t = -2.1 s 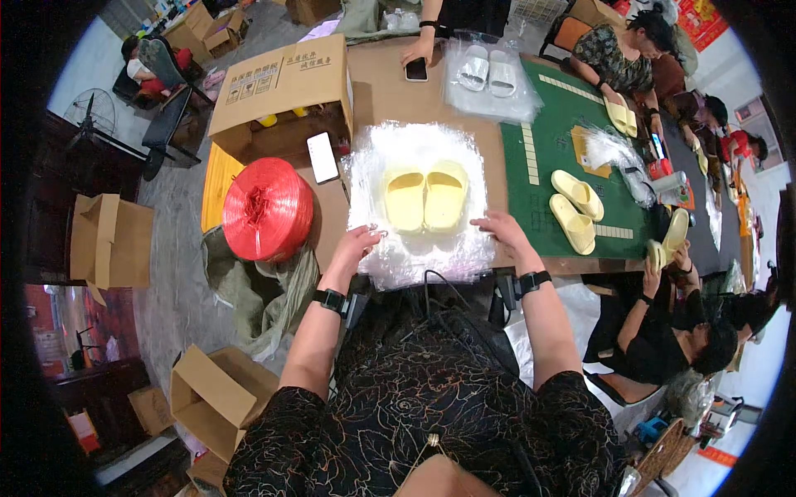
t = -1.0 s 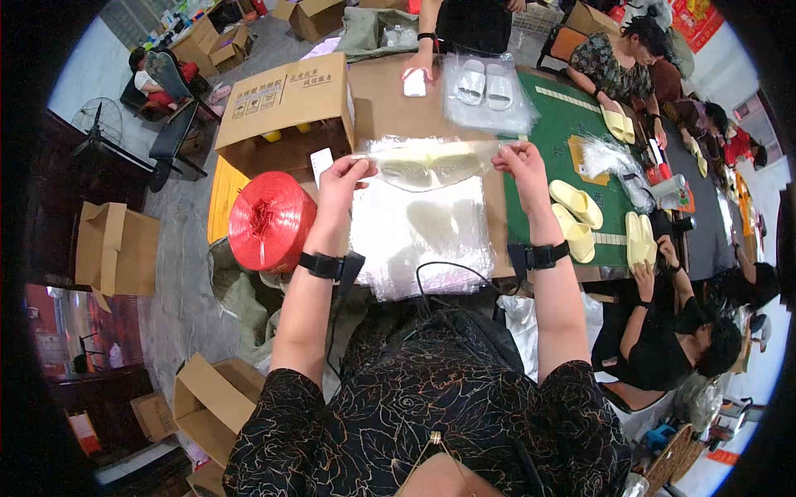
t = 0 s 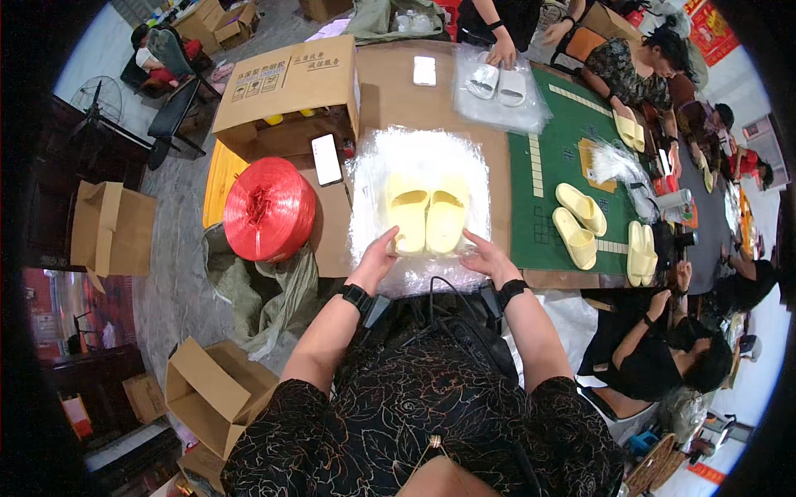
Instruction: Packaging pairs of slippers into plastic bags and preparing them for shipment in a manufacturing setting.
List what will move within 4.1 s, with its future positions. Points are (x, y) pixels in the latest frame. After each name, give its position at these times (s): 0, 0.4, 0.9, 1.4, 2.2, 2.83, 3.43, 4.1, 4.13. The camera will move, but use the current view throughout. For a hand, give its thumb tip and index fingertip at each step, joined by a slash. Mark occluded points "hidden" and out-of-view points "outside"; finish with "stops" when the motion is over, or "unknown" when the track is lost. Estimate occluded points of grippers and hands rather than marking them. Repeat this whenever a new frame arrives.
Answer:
pair of yellow slippers in a clear bag: (427, 215) (435, 203) (423, 194) (235, 259) (257, 279) hidden hidden hidden hidden
left hand: (396, 234)/(398, 234) (416, 238)/(420, 232) (416, 237)/(424, 229) (270, 301)/(265, 292) (264, 281)/(269, 287) (374, 263)/(372, 241) (402, 276)/(401, 253) (410, 269)/(404, 253) (416, 266)/(410, 249)
right hand: (462, 237)/(462, 238) (461, 235)/(458, 233) (439, 237)/(437, 222) (440, 253)/(451, 232) (434, 260)/(450, 237) (433, 256)/(439, 238) (559, 214)/(576, 217) (572, 216)/(582, 229) (578, 219)/(586, 232)

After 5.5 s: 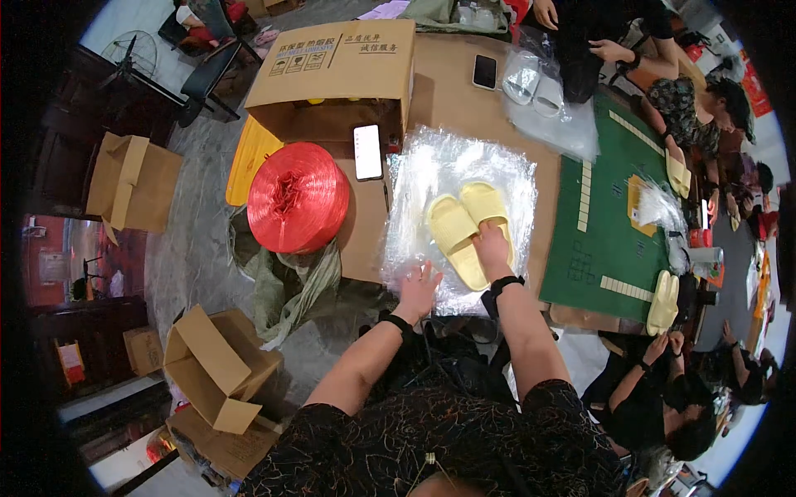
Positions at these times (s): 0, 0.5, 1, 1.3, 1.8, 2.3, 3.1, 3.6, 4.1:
pair of yellow slippers: (470, 231) (557, 251) (556, 311) (543, 323) (508, 308) (491, 236) (471, 235) (462, 235) (462, 233)
clear plastic bag: (458, 217) (458, 217) (464, 219) (463, 219) (461, 225) (474, 231) (464, 232) stops
left hand: (434, 300)/(441, 272) (439, 294)/(442, 270) (451, 280)/(452, 272) (461, 270)/(459, 267) (483, 284)/(485, 279) (480, 311)/(485, 308) (432, 274)/(416, 265) (409, 269)/(408, 259) (414, 265)/(410, 256)
right hand: (476, 236)/(482, 229) (561, 258)/(566, 261) (559, 325)/(563, 326) (546, 335)/(549, 333) (509, 308)/(516, 306) (490, 243)/(500, 242) (515, 274)/(510, 289) (499, 277)/(503, 286) (491, 266)/(503, 283)

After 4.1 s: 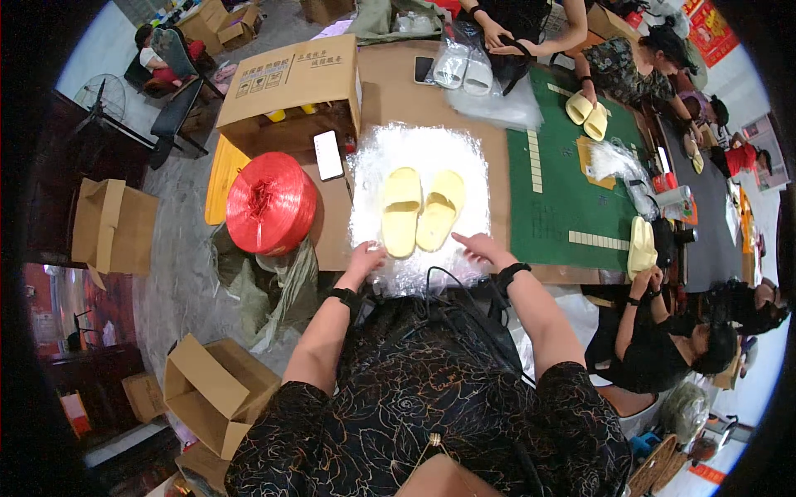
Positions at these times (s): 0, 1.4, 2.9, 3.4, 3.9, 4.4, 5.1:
pair of yellow slippers: (420, 212) (418, 206) (419, 203) (417, 218) (333, 229) (230, 293) (288, 270)
clear plastic bag: (419, 210) (418, 206) (422, 206) (417, 222) (338, 235) (232, 296) (288, 270)
left hand: (383, 251)/(378, 245) (377, 251)/(378, 245) (367, 238)/(368, 243) (402, 238)/(400, 245) (335, 280)/(336, 265) (239, 306)/(239, 304) (260, 271)/(253, 268)
right hand: (454, 237)/(469, 252) (465, 238)/(466, 237) (477, 244)/(478, 245) (448, 243)/(449, 235) (402, 257)/(390, 237) (421, 252)/(430, 244) (494, 237)/(497, 237)

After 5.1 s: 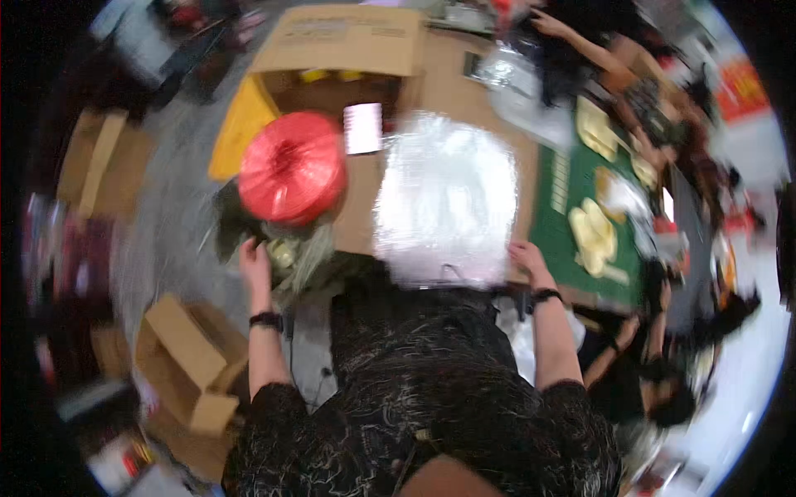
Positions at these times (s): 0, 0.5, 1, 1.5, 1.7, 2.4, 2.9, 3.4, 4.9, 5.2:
pair of yellow slippers: (593, 235) (607, 223) (597, 221) (596, 233) (596, 218) (467, 210) (456, 207) (535, 231) (460, 218) (464, 219)
clear plastic bag: (445, 199) (445, 199) (445, 199) (445, 199) (445, 199) (445, 199) (445, 199) (427, 198) (439, 199) (441, 205)
left hand: (252, 253)/(244, 248) (422, 260)/(419, 233) (421, 266)/(407, 243) (421, 267)/(411, 242) (422, 268)/(413, 242) (407, 275)/(413, 250) (402, 279)/(413, 252) (421, 243)/(420, 242) (409, 232)/(422, 228) (424, 252)/(444, 253)
right hand: (499, 240)/(499, 240) (575, 239)/(576, 236) (568, 226)/(568, 226) (563, 239)/(565, 237) (555, 232)/(561, 222) (460, 237)/(454, 225) (439, 213)/(451, 222) (519, 244)/(522, 254) (434, 218)/(443, 226) (435, 221)/(444, 231)

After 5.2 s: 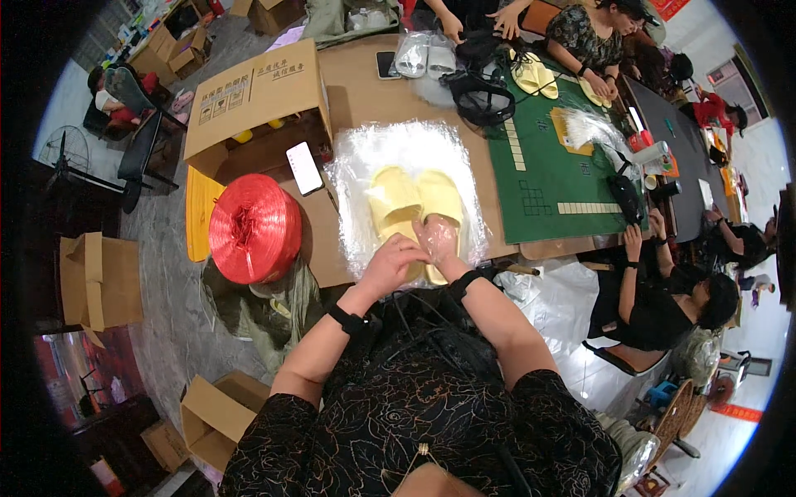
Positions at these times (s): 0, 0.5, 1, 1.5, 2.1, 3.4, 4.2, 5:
pair of yellow slippers: (417, 217) (418, 207) (420, 211) (422, 205) (322, 237) hidden hidden hidden
pair of yellow slippers: (535, 76) (535, 76) (535, 76) (535, 76) (535, 76) (535, 76) (535, 75) (509, 173)
clear plastic bag: (410, 207) (414, 210) (417, 212) (419, 207) (333, 233) hidden hidden hidden
left hand: (403, 258)/(422, 253) (371, 241)/(369, 235) (399, 230)/(385, 240) (404, 233)/(404, 242) (333, 285)/(331, 271) (429, 237)/(417, 205) (430, 245)/(413, 218) (426, 249)/(414, 219)
right hand: (413, 224)/(426, 231) (409, 247)/(419, 235) (456, 222)/(474, 222) (453, 215)/(454, 212) (383, 251)/(375, 234) (550, 137)/(551, 132) (516, 108)/(527, 102) (512, 197)/(523, 171)

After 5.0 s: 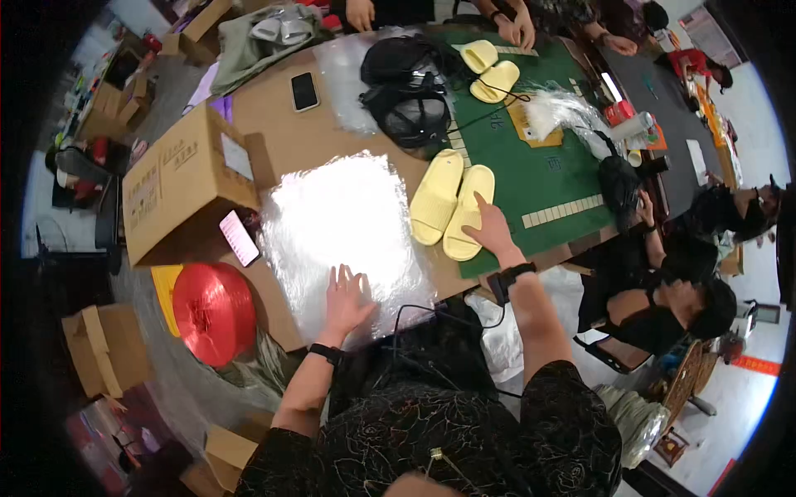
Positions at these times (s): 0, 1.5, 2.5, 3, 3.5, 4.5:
pair of yellow slippers: (451, 204) (357, 246) (437, 291) (399, 299) (395, 291) (345, 258)
clear plastic bag: (345, 246) (345, 246) (341, 259) (332, 265) (331, 275) (334, 274)
left hand: (373, 303)/(355, 273) (369, 335)/(365, 300) (336, 266)/(339, 266) (331, 281)/(338, 266) (343, 298)/(361, 289) (315, 300)/(315, 288)
right hand: (461, 228)/(471, 194) (359, 248)/(375, 242) (445, 295)/(462, 300) (400, 303)/(418, 305) (389, 291)/(404, 289) (358, 301)/(361, 278)

